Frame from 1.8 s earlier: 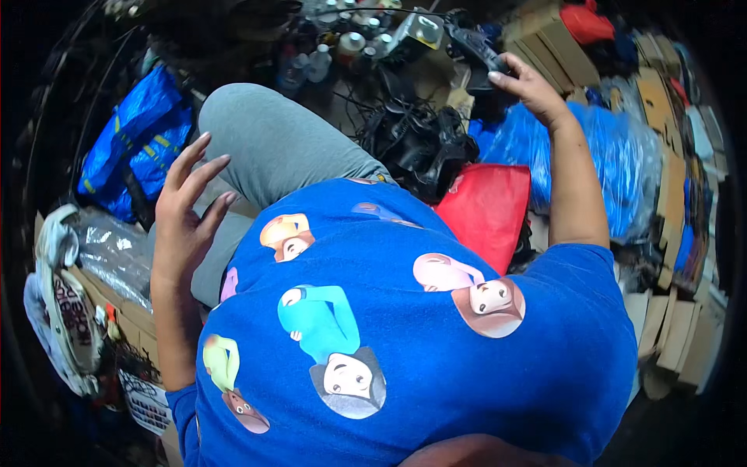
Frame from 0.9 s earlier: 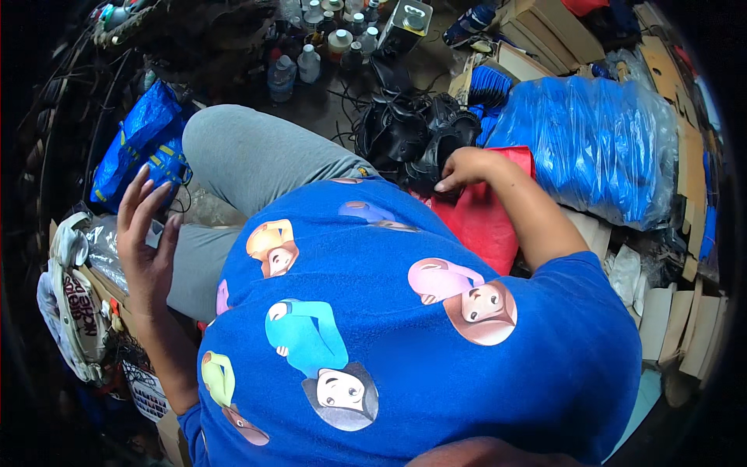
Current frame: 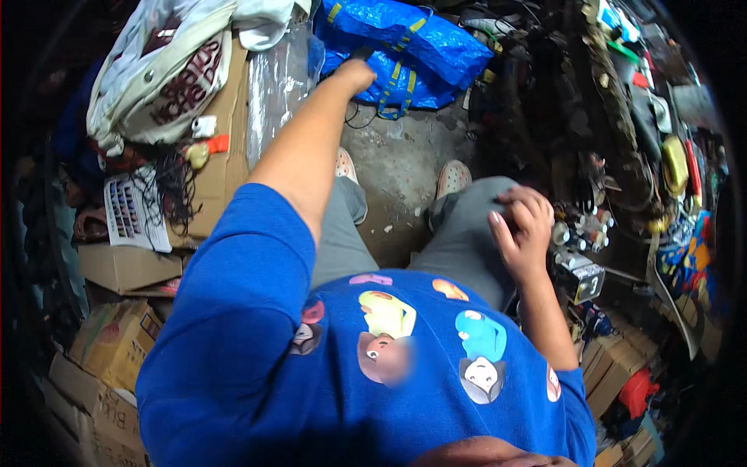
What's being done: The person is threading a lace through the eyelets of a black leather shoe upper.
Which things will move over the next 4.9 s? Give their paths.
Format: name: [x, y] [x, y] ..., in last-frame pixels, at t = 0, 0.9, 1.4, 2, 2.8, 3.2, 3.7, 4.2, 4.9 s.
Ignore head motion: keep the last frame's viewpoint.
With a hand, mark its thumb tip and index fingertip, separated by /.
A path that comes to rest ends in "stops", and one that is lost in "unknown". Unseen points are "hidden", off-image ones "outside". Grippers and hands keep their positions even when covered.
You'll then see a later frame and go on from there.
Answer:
black leather shoe upper: [362, 56] [363, 82] [396, 92] [379, 138] [401, 265] [435, 203] [389, 196] [412, 250] [415, 157]
thin black lace: [356, 118] [362, 121] [368, 121] [404, 106] [450, 240] [421, 252] [389, 166] [408, 242] [521, 207]
left hand: [375, 78]/[369, 76] [344, 109]/[343, 83] [373, 107]/[370, 92] [328, 167]/[397, 171] [400, 249]/[450, 259] [368, 222]/[384, 172] [330, 223]/[351, 171] [352, 275]/[389, 218] [387, 193]/[367, 132]
right hand: [494, 218]/[506, 214] [522, 233]/[531, 224] [519, 225]/[529, 215] [531, 186]/[537, 156] [462, 233]/[478, 233] [672, 265]/[661, 258] [649, 318]/[644, 313] [535, 301]/[538, 224] [642, 319]/[641, 332]

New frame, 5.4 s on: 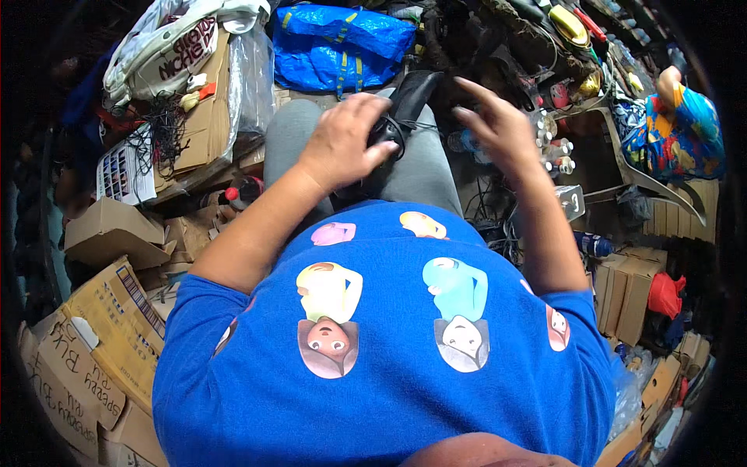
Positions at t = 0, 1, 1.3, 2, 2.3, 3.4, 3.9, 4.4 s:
black leather shoe upper: [394, 126] [385, 125] [382, 121] [385, 121] [384, 135] [398, 131] [403, 145] [393, 131]
thin black lace: [403, 125] [421, 125] [407, 127] [306, 117] [421, 123] [265, 125] stops
left hand: [391, 141]/[386, 103] [394, 101]/[388, 98] [395, 82]/[403, 87] [267, 64]/[270, 75] [399, 104]/[410, 90] [396, 180]/[402, 109] [402, 180]/[395, 109] [399, 174]/[381, 120]
right hand: [460, 113]/[464, 85] [433, 110]/[434, 85] [425, 112]/[426, 86] [427, 107]/[431, 117] [419, 108]/[420, 114] [404, 120]/[412, 123] [415, 126]/[434, 131] [402, 121]/[420, 120]

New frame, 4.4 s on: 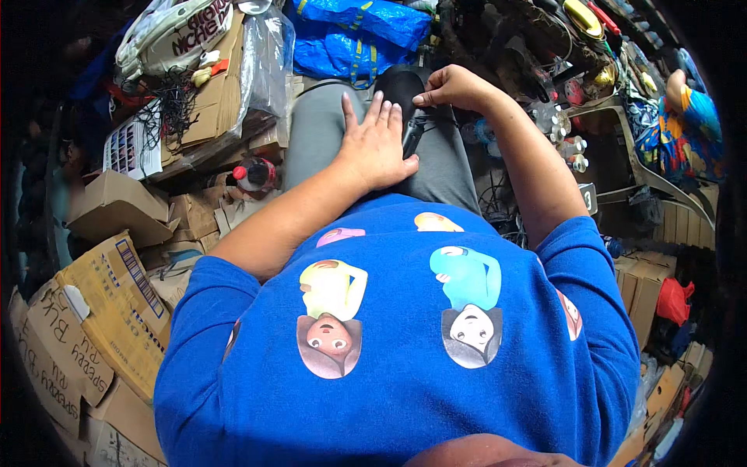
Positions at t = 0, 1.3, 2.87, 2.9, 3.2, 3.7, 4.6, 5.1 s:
black leather shoe upper: [405, 111] [392, 84] [392, 84] [392, 84] [392, 84] [389, 129] [388, 121] [389, 122]
thin black lace: [327, 82] hidden [513, 154] [506, 161] [416, 130] [415, 131] [402, 124] [403, 125]
left hand: [411, 156]/[393, 101] [439, 197]/[417, 171] [435, 142]/[440, 140] [431, 138]/[438, 137] [251, 22]/[256, 15] [394, 89]/[403, 63] [388, 107]/[404, 103] [395, 106]/[408, 104]
right hand: [414, 103]/[433, 103] [423, 166]/[426, 164] [683, 266]/[683, 274] [692, 286]/[691, 295] [698, 293]/[697, 302] [707, 280]/[711, 265] [414, 125]/[416, 119] [419, 125]/[415, 117]

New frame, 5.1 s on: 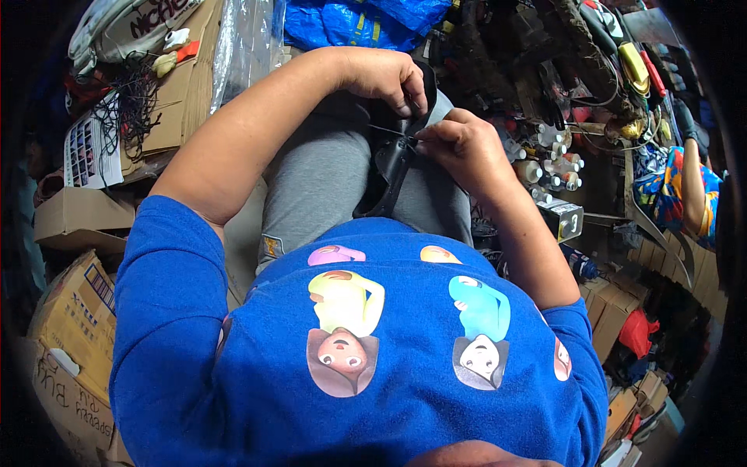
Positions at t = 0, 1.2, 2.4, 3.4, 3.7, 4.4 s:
metal lacing needle: [388, 130] [388, 127] [382, 149] [395, 106] hidden hidden
left hand: [404, 118]/[419, 116] [406, 122]/[425, 121] [392, 158]/[377, 131] [401, 112]/[409, 92] [391, 130]/[403, 124] [403, 121]/[415, 124]
right hand: [429, 147]/[426, 137] [435, 150]/[427, 142] [406, 131]/[419, 105] [436, 157]/[422, 143] [436, 161]/[427, 146] [434, 144]/[425, 139]

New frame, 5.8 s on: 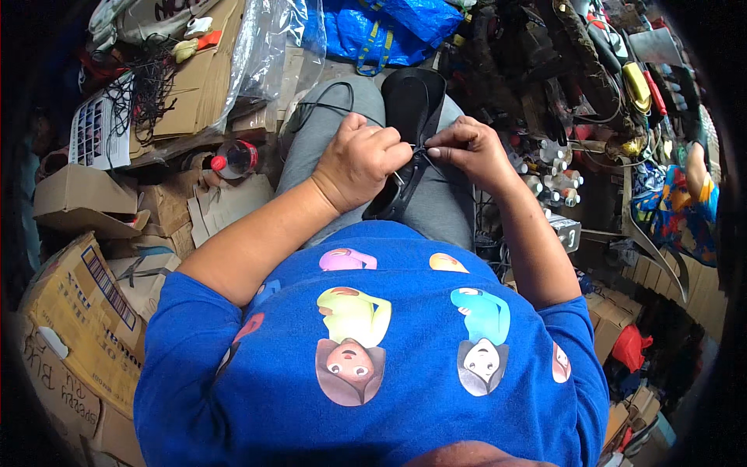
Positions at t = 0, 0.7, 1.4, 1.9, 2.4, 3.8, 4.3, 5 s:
thin black lace: [417, 152] [402, 124] [407, 134] [405, 136] [404, 140] [431, 151] [435, 142] [402, 141]
metal lacing needle: [398, 179] [376, 129] [398, 138] [400, 143] [398, 143] hidden hidden hidden
left hand: [399, 156]/[396, 162] [351, 132]/[363, 125] [372, 135]/[394, 135] [375, 142]/[394, 140] [374, 147]/[390, 141] [388, 139]/[394, 134] [387, 135]/[398, 131] [228, 109]/[239, 101]
right hand: [434, 155]/[427, 142] [438, 178]/[426, 153] [452, 168]/[428, 154] [444, 167]/[429, 152] [438, 170]/[426, 151] [461, 174]/[465, 159] [478, 120]/[481, 113] [533, 157]/[533, 157]

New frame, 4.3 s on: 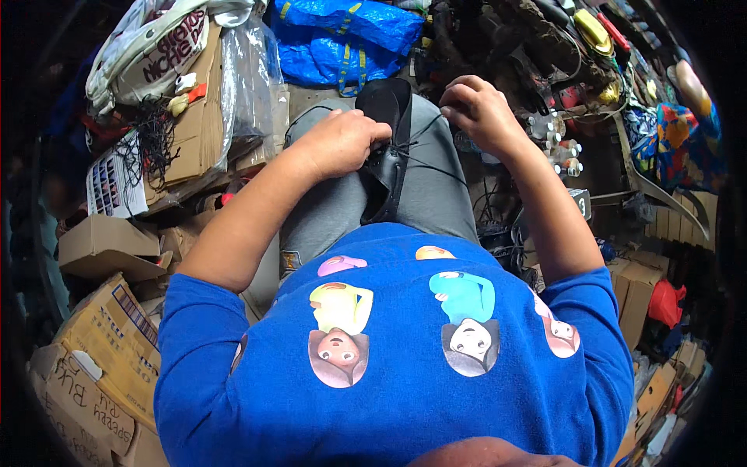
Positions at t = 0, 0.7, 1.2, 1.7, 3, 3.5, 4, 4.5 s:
thin black lace: [411, 141] [377, 147] [383, 165] [383, 137] [378, 143] [387, 150] [384, 149] [356, 149]
left hand: [367, 146]/[376, 140] [223, 152]/[231, 143] [311, 138]/[310, 149] unknown
right hand: [446, 111]/[448, 103] [512, 132]/[512, 132] [518, 119]/[501, 126] [624, 228]/[628, 221] [526, 142]/[520, 128] [500, 134]/[505, 127] [418, 148]/[418, 121] [437, 138]/[443, 126]

